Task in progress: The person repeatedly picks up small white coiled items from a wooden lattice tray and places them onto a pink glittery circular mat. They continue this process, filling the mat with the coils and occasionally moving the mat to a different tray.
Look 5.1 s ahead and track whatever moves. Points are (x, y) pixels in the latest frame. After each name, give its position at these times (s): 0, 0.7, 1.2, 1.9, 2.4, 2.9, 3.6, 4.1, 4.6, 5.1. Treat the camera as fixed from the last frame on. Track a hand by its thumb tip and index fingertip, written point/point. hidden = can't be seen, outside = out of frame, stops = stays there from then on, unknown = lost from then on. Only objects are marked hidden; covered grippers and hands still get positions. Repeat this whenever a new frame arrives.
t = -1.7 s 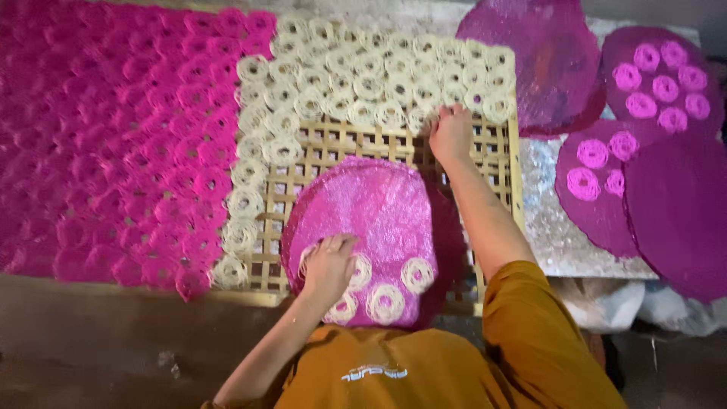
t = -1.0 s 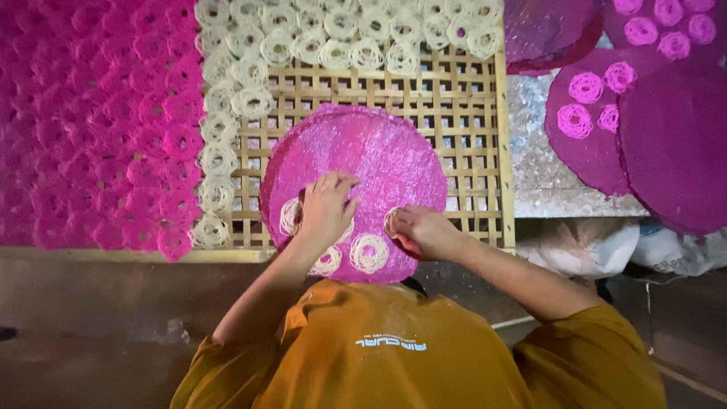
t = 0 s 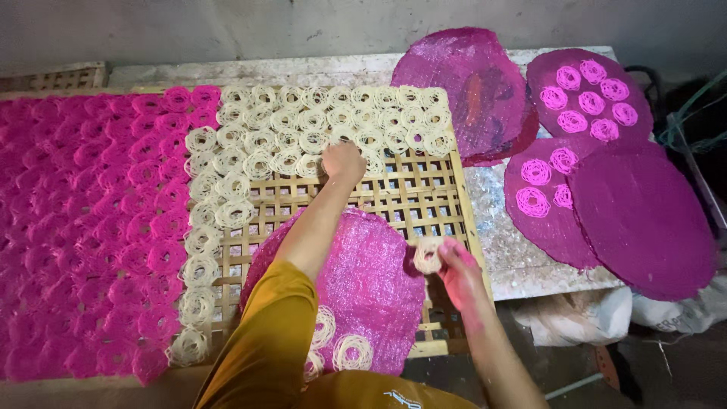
white noodle coil: (428, 256) (394, 160) (365, 162) stops
white noodle coil: (277, 319) (277, 319) (277, 319) (280, 311) (416, 163) (418, 155) (419, 163) stops
white noodle coil: (310, 366) (310, 366) (310, 366) (310, 366) (312, 359) (306, 373) (396, 266) (444, 155) (445, 164) (445, 164)
white noodle coil: (320, 327) (320, 327) (320, 327) (320, 327) (320, 327) (320, 327) (320, 327) (308, 325) (336, 313) (291, 193)
left hand: (358, 157)/(354, 154) (356, 164)/(358, 151) (274, 283)/(269, 265) (313, 343)/(306, 337) (313, 355)/(306, 343) (294, 368)/(298, 363) (334, 312)/(331, 298) (296, 321)/(280, 310) (346, 307)/(325, 288) (348, 326)/(340, 307)
right hand: (444, 245)/(439, 238) (397, 157)/(397, 141) (337, 261)/(326, 249) (298, 295)/(293, 293) (411, 148)/(408, 144) (412, 154)/(421, 140) (399, 249)/(392, 243) (431, 152)/(436, 149) (372, 273)/(366, 272) (285, 185)/(279, 184)

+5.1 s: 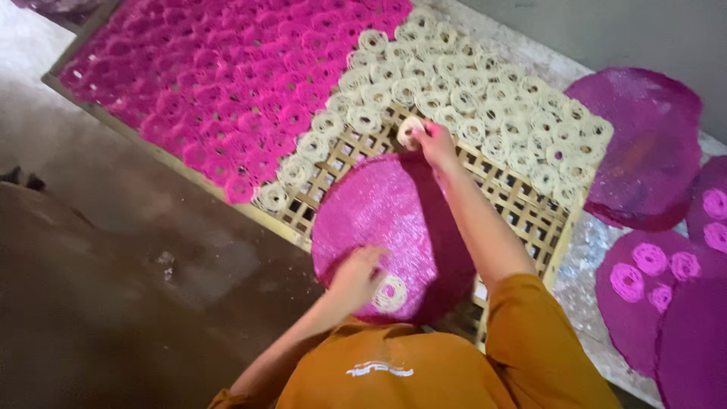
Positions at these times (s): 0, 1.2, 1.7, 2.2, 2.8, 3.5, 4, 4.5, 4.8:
pink round mesh mat: (393, 239) (407, 232) (409, 237) (400, 236) (398, 237) (233, 116) stops
white noodle coil: (411, 133) (430, 101) (430, 101) hidden hidden hidden hidden hidden hidden
white noodle coil: (389, 292) (438, 299) (479, 180) (420, 122) stops
white noodle coil: hidden hidden hidden hidden hidden (439, 195) (439, 196) (451, 174) (452, 147)
left hand: (382, 272)/(386, 254) (443, 273)/(444, 259) (370, 265)/(378, 248) (352, 260)/(361, 247) (357, 179)/(359, 171) (238, 131)/(221, 119) (376, 205)/(383, 191) (412, 210)/(412, 197) (412, 219)/(414, 208)
right hand: (407, 124)/(401, 121) (449, 288)/(441, 283) (485, 171)/(481, 162) (426, 122)/(430, 103) (481, 158)/(491, 142) (439, 215)/(441, 207) (442, 196)/(445, 188) (452, 171)/(454, 175) (464, 124)/(454, 130)

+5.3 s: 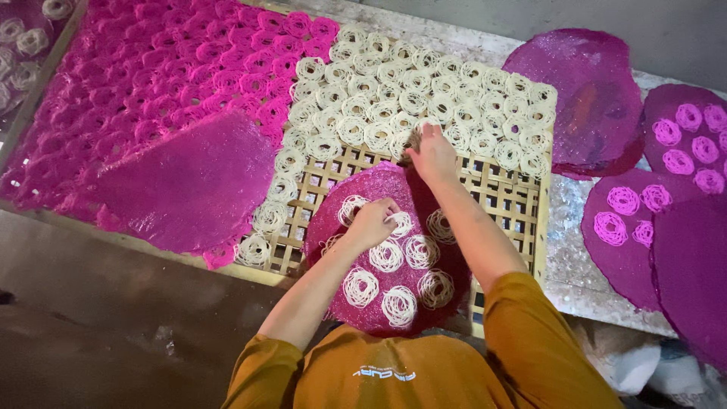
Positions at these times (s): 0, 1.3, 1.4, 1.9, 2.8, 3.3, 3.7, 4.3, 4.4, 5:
white noodle coil: (398, 224) (395, 216) (394, 217) (399, 216) (402, 202) (418, 192) (445, 157) (430, 149) stops
white noodle coil: (386, 256) (386, 256) (386, 256) (386, 256) (386, 256) (388, 256) (392, 259) (376, 192) (395, 194) (419, 149)
left hand: (394, 222)/(396, 214) (382, 230)/(378, 215) (381, 233)/(376, 222) (381, 240)/(377, 233) (383, 244)/(378, 238) (386, 254)/(384, 245) (390, 254)/(389, 249) (378, 202)/(375, 195) (389, 200)/(385, 194) (356, 218)/(351, 212)
right hand: (409, 149)/(424, 132) (398, 202)/(404, 192) (400, 218)/(402, 209) (403, 203)/(405, 202) (405, 211)/(405, 205) (430, 170)/(424, 172) (434, 143)/(437, 135) (413, 169)/(406, 177) (415, 176)/(405, 184) (417, 147)/(409, 139)

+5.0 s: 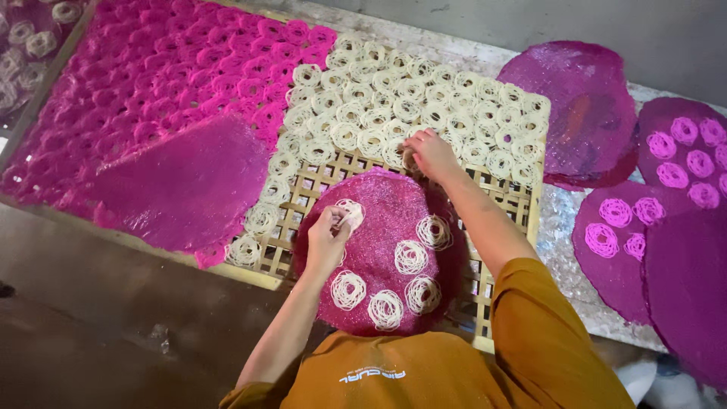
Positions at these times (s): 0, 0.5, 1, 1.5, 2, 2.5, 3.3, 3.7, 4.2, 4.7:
white noodle coil: (413, 156) (450, 158) (429, 154) (428, 192) (440, 167) (444, 167) (444, 167) (444, 167) (444, 167) hidden
white noodle coil: (348, 215) (348, 216) (348, 216) (344, 213) (344, 212) (386, 211) (467, 170) (466, 172) (470, 169) hidden
white noodle coil: (434, 232) (434, 232) (434, 232) (434, 232) (434, 232) (432, 230) (428, 228) (428, 228) (465, 226) (509, 215)
left hand: (349, 223)/(345, 216) (350, 221)/(346, 218) (348, 223)/(344, 218) (403, 225)/(390, 200) (337, 215)/(329, 203) (389, 218)/(378, 193) (413, 233)/(411, 215) (415, 224)/(412, 204) (468, 241)/(462, 223) (411, 254)/(404, 227)
right hand: (413, 154)/(405, 146) (446, 151)/(446, 147) (426, 153)/(429, 141) (428, 184)/(422, 180) (444, 161)/(446, 145) (398, 198)/(388, 208) (463, 165)/(468, 153) (458, 187)/(469, 172) (470, 222)/(458, 223) (520, 209)/(517, 198)

